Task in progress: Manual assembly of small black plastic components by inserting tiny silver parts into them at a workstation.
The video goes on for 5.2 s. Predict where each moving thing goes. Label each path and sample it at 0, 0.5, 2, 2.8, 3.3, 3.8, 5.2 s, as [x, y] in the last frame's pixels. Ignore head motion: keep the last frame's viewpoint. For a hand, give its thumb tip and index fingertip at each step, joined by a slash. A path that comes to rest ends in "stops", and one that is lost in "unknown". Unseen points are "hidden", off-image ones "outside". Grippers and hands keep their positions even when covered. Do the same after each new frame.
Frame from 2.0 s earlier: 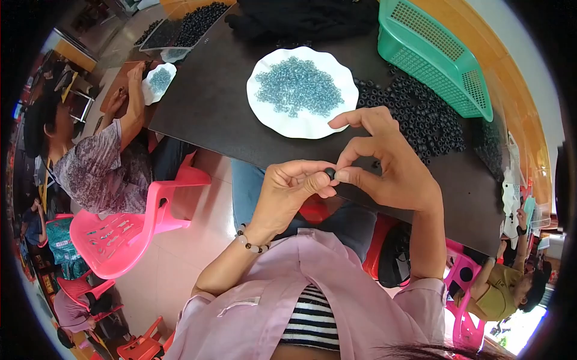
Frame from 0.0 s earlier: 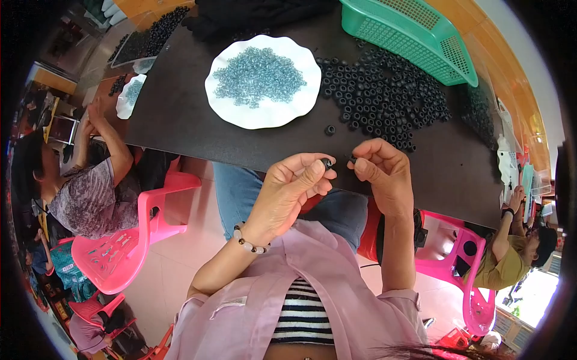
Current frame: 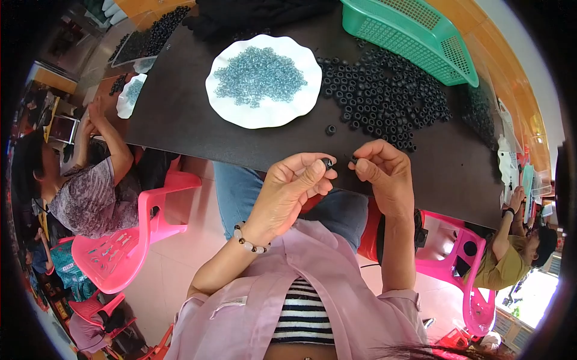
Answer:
black plastic housing: [326, 164] hidden [326, 179] [330, 188] [329, 194] [336, 181] hidden
small black plastic cap: [354, 161] [341, 169] [333, 183] [334, 192] hidden hidden hidden
right hand: [358, 160]/[357, 152] [350, 171]/[348, 161] [337, 187]/[337, 173] [334, 200]/[324, 178] [329, 205]/[320, 183] [344, 198]/[327, 170] [513, 101]/[514, 100]

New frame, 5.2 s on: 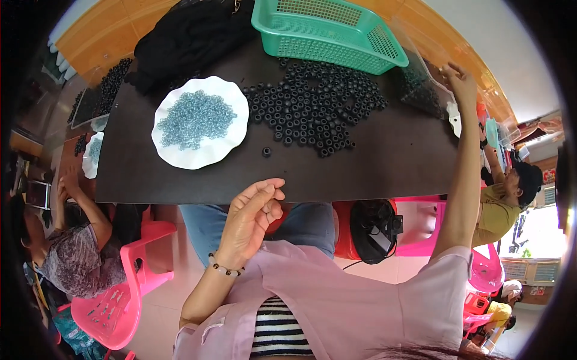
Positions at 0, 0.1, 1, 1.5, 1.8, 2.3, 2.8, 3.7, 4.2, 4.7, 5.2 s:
black plastic housing: hidden hidden hidden hidden [313, 178] [280, 164] [273, 178] [262, 196] [222, 194] [220, 191] [218, 185]
left hand: [268, 188]/[281, 181] [266, 190]/[278, 183] [266, 192]/[278, 185] [277, 190]/[285, 184] [305, 187]/[307, 169] [276, 167]/[278, 157] [263, 181]/[277, 171] [251, 198]/[265, 195] [214, 197]/[226, 193] [213, 196]/[224, 188] [208, 188]/[222, 183]
right hand: [444, 63]/[447, 62] [441, 66]/[444, 67] [359, 124]/[356, 113] [353, 136]/[352, 129] [319, 176]/[315, 170] [290, 170]/[289, 166] [297, 176]/[294, 166] [274, 197]/[264, 184] [221, 135]/[216, 134] [214, 134]/[209, 132] [211, 104]/[209, 103]

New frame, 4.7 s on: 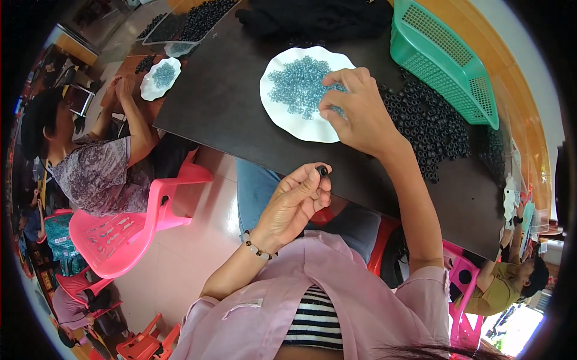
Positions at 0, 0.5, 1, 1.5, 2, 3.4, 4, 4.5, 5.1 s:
black plastic housing: [322, 171] [324, 164] [331, 149] [350, 108] hidden [378, 193] [368, 204] [355, 184] [358, 186]
tiny silver spring: hidden [348, 87] [348, 89] [363, 112] [390, 136] [386, 197] [369, 204] [356, 185] [359, 186]
left hand: [314, 173]/[326, 170] [313, 163]/[328, 164] [319, 149]/[334, 149] [346, 109]/[351, 109] [379, 126]/[381, 128] [370, 191]/[381, 191] [360, 200]/[370, 203] [346, 182]/[356, 185] [351, 184]/[361, 186]
right hand: [333, 112]/[330, 107] [348, 83]/[343, 80] [352, 84]/[340, 81] [375, 108]/[367, 102] [400, 134]/[395, 126] [391, 199]/[391, 192] [384, 199]/[384, 187] [429, 141]/[426, 138] [424, 105]/[419, 100]

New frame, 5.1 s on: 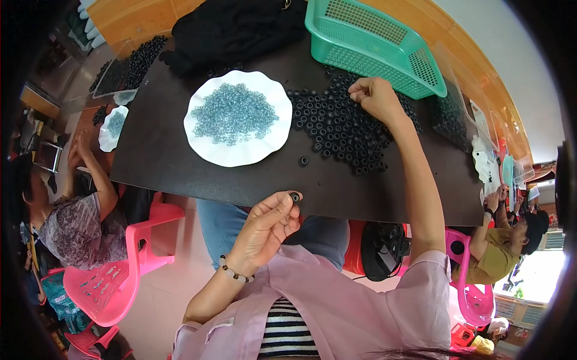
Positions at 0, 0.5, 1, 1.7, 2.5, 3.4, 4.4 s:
black plastic housing: [295, 197] [297, 197] [303, 201] [304, 206] [302, 209] [300, 217] [305, 249]
tiny silver spring: [296, 197] [298, 197] [303, 201] [305, 206] hidden hidden hidden
small black plastic cap: hidden hidden [344, 164] [319, 201] [310, 212] [305, 219] hidden
left hand: [286, 197]/[298, 196] [287, 197]/[300, 197] [293, 201]/[303, 200] [293, 206]/[304, 205] [290, 211]/[302, 209] [294, 217]/[299, 211] [298, 250]/[302, 245]
right hand: [358, 95]/[354, 92] [364, 95]/[359, 92] [348, 164]/[340, 154] [324, 203]/[322, 194] [315, 215]/[316, 205] [308, 220]/[299, 201] [305, 255]/[294, 240]

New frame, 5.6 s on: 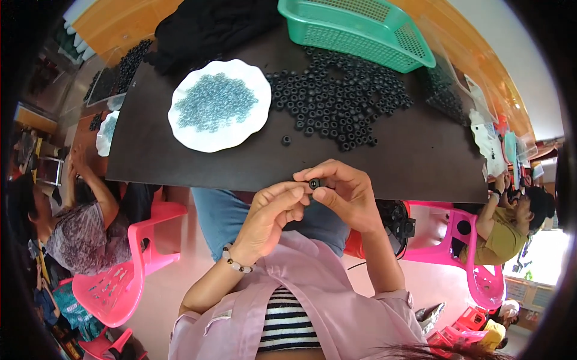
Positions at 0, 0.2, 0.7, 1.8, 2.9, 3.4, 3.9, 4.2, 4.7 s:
black plastic housing: [315, 184] [377, 127] hidden hidden hidden hidden hidden hidden hidden
black plastic housing: hidden hidden hidden hidden [299, 168] [288, 183] [283, 190] stops
left hand: [296, 189]/[309, 188] [276, 179]/[288, 177] [275, 178]/[287, 176] [274, 183]/[286, 181] [275, 170]/[298, 180] [266, 177]/[285, 190] [272, 187]/[287, 187] stops
right hand: [316, 192]/[309, 177] [379, 131]/[375, 117] [462, 69]/[466, 71] [367, 75]/[364, 70] [305, 170]/[300, 155] [295, 187]/[288, 168] [292, 198]/[284, 171] [288, 197]/[282, 179] [288, 190]/[281, 178]

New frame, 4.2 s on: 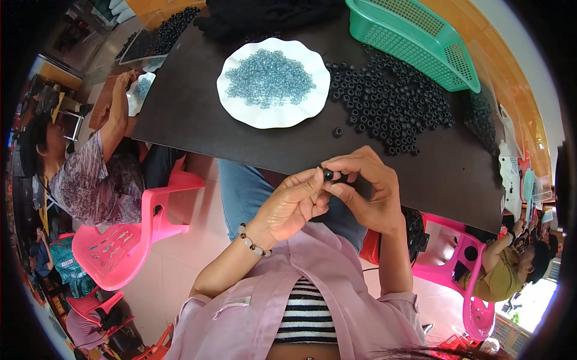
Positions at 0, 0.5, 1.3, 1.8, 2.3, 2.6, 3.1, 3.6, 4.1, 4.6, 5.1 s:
black plastic housing: [327, 175] [327, 176] [312, 170] [319, 174] [320, 174] [320, 175] [300, 160] [308, 158] [310, 164] [322, 156] [318, 157]
tiny silver spring: hidden hidden hidden hidden hidden hidden [287, 108] [312, 157] [318, 157] stops
left hand: [316, 170]/[331, 177] [316, 171]/[331, 177] [302, 162]/[317, 171] [309, 167]/[323, 176] [310, 166]/[325, 176] [311, 167]/[326, 178] [291, 159]/[308, 164] [297, 157]/[310, 154] [307, 166]/[314, 161] [313, 154]/[327, 157] [307, 153]/[323, 157]
right hand: [333, 187]/[333, 167] [334, 180]/[331, 167] [405, 80]/[402, 77] [331, 89]/[326, 81] [293, 101]/[286, 99] [287, 101]/[282, 98] [303, 105]/[298, 101] [330, 156]/[326, 149] [327, 162]/[332, 157] [363, 143]/[362, 138] [436, 106]/[433, 101]

